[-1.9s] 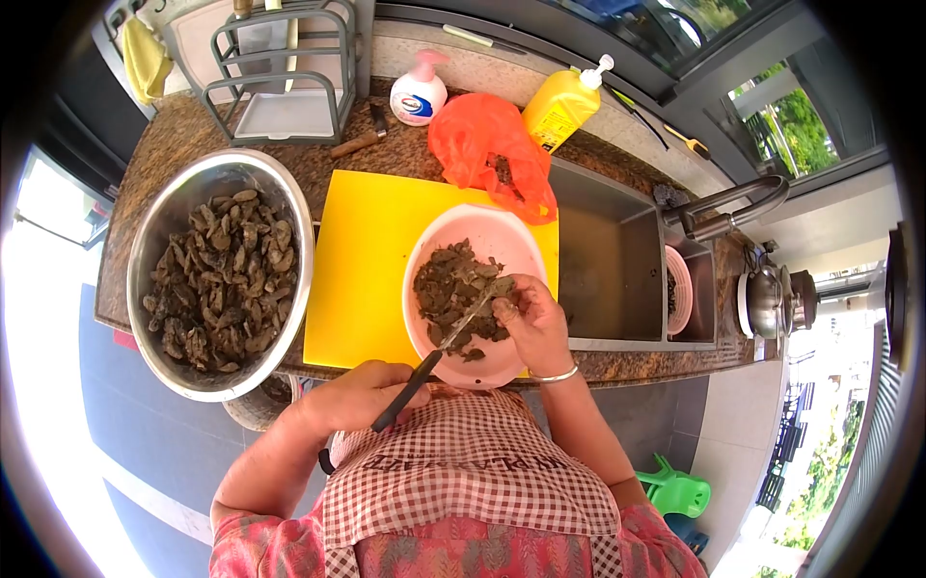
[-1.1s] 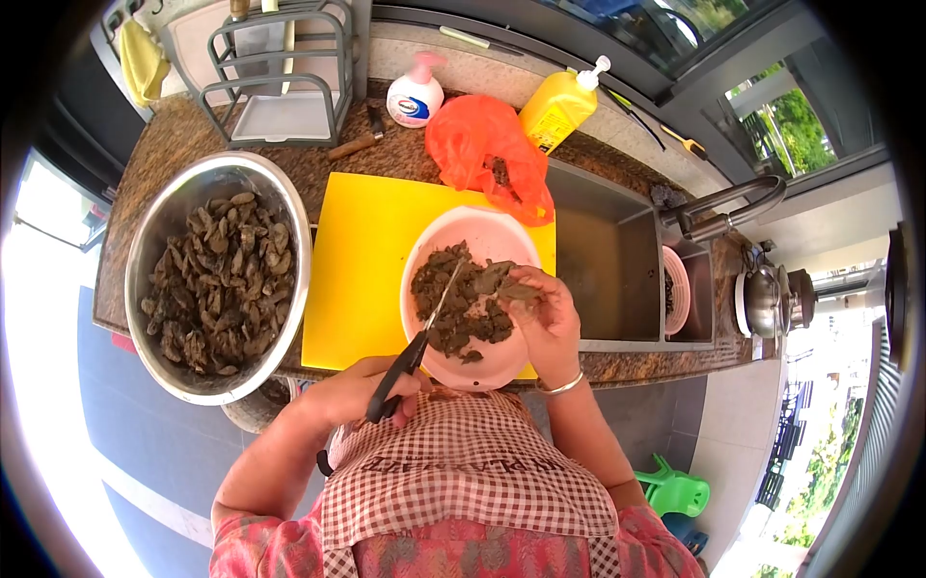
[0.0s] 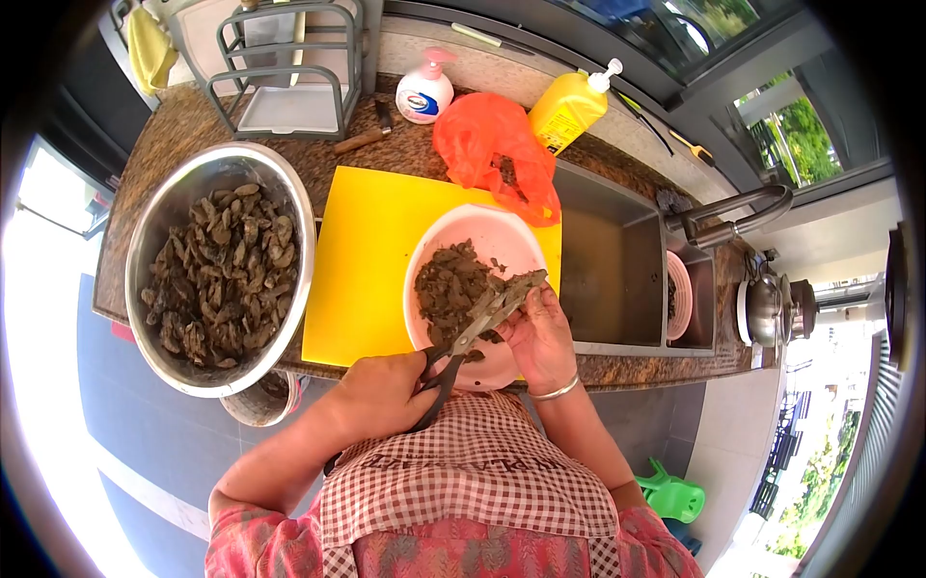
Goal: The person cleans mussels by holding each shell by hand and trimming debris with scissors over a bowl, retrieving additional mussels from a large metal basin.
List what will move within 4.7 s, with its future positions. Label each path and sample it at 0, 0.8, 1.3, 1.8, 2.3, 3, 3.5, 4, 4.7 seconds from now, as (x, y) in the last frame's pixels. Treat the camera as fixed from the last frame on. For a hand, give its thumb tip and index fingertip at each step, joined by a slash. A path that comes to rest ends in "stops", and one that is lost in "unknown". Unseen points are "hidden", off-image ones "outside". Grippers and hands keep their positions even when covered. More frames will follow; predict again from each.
black-handled scissors: (456, 351) (454, 351) (431, 328) (458, 341) (450, 343) (446, 355) (445, 350) (442, 343) (414, 323)
left hand: (438, 389)/(421, 376) (431, 385)/(423, 369) (417, 367)/(394, 366) (440, 378)/(417, 369) (433, 378)/(416, 377) (434, 401)/(432, 404) (433, 391)/(410, 391) (429, 378)/(405, 380) (409, 368)/(402, 373)
right hand: (533, 288)/(525, 275) (518, 303)/(502, 279) (541, 290)/(531, 283) (517, 303)/(512, 278) (514, 303)/(510, 277) (526, 291)/(524, 264) (509, 303)/(516, 265) (507, 304)/(518, 274) (483, 292)/(490, 282)

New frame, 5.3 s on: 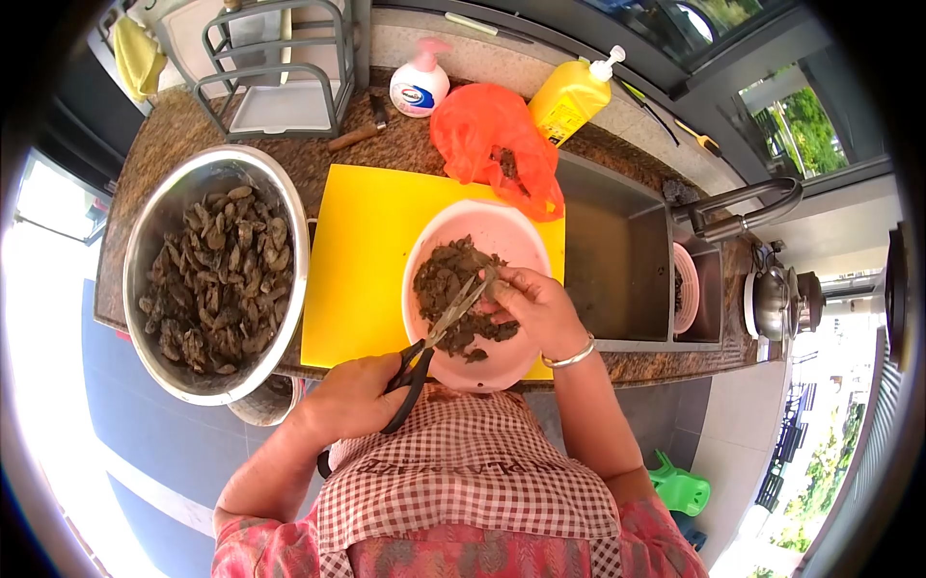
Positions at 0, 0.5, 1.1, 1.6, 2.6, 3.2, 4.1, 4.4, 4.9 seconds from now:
black-handled scissors: (428, 344) (432, 343) (402, 317) (394, 325) (434, 350) (425, 338) (402, 338) (412, 346) (407, 340)
muddy mussel: (488, 282) (488, 304) (591, 276) hidden hidden hidden hidden hidden hidden
muddy mussel: hidden hidden hidden hidden (498, 276) (488, 293) hidden hidden hidden
left hand: (412, 388)/(395, 384) (413, 381)/(396, 379) (400, 361)/(393, 366) (399, 366)/(396, 376) (415, 393)/(400, 389) (424, 383)/(428, 396) (400, 384)/(409, 393) stops
right hand: (497, 287)/(484, 278) (484, 325)/(498, 306) (582, 274)/(599, 257) (451, 304)/(441, 288) (501, 288)/(502, 272) (496, 299)/(496, 283) (468, 299)/(475, 284) (487, 286)/(486, 281) (469, 298)/(470, 281)

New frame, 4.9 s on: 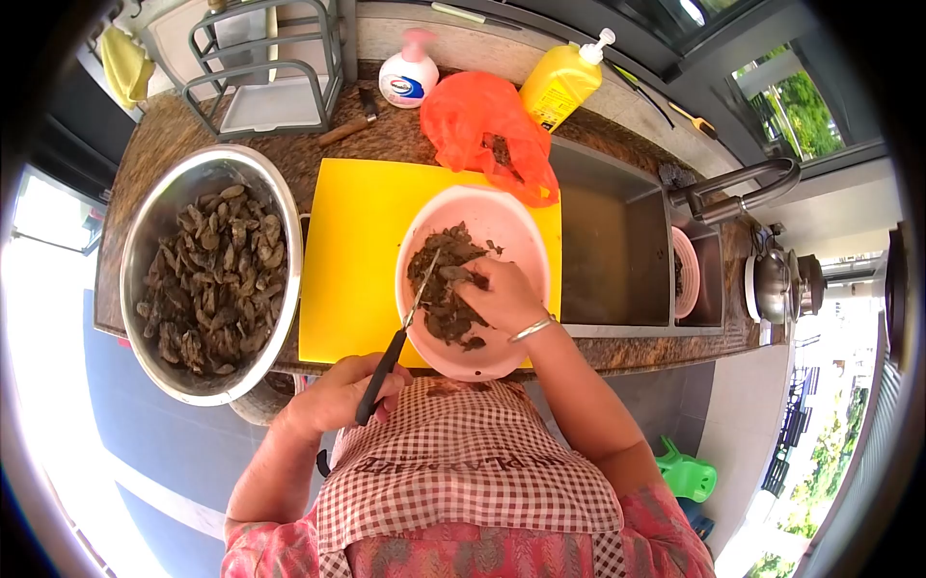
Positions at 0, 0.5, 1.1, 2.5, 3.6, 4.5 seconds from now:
black-handled scissors: (402, 331) (423, 346) (431, 338) (391, 321) (382, 327) (409, 357)
muddy mussel: (462, 275) (492, 277) (480, 279) hidden hidden hidden
left hand: (401, 379)/(406, 385) (407, 394)/(422, 396) (419, 382)/(437, 392) (386, 365)/(410, 379) (380, 375)/(404, 383) (405, 400)/(414, 407)
right hand: (465, 287)/(465, 270) (508, 280)/(486, 292) (493, 289)/(472, 299) (476, 270)/(477, 254) (469, 274)/(467, 263) (493, 270)/(478, 255)

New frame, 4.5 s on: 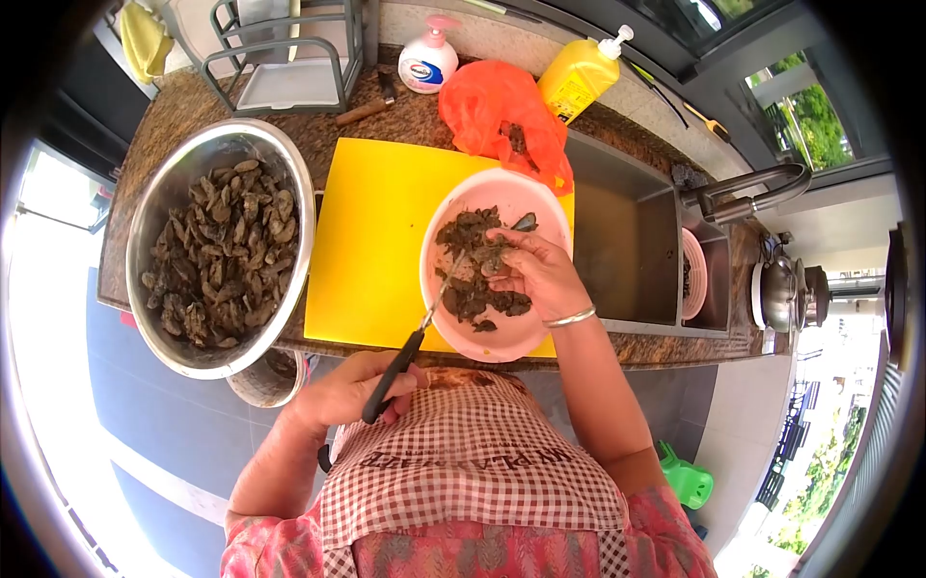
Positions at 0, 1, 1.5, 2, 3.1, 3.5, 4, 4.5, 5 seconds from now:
black-handled scissors: (418, 334) (449, 330) (443, 312) (444, 315) (222, 388) (181, 428) (186, 421) (190, 413) (185, 400)
muddy mussel: (486, 259) (498, 262) (521, 263) (534, 260) hidden hidden hidden hidden hidden
left hand: (413, 376)/(421, 386) (437, 370)/(431, 367) (439, 353)/(446, 373) (438, 358)/(445, 372) (246, 436)/(240, 418) (204, 453)/(208, 439) (207, 449)/(213, 437) (209, 439)/(215, 428) (206, 430)/(213, 418)
right hand: (507, 252)/(493, 236) (507, 272)/(511, 246) (535, 268)/(521, 243) (553, 261)/(534, 250) (278, 257)/(267, 225) (170, 275)/(171, 250) (199, 253)/(203, 249) (227, 321)/(201, 298) (245, 234)/(248, 222)

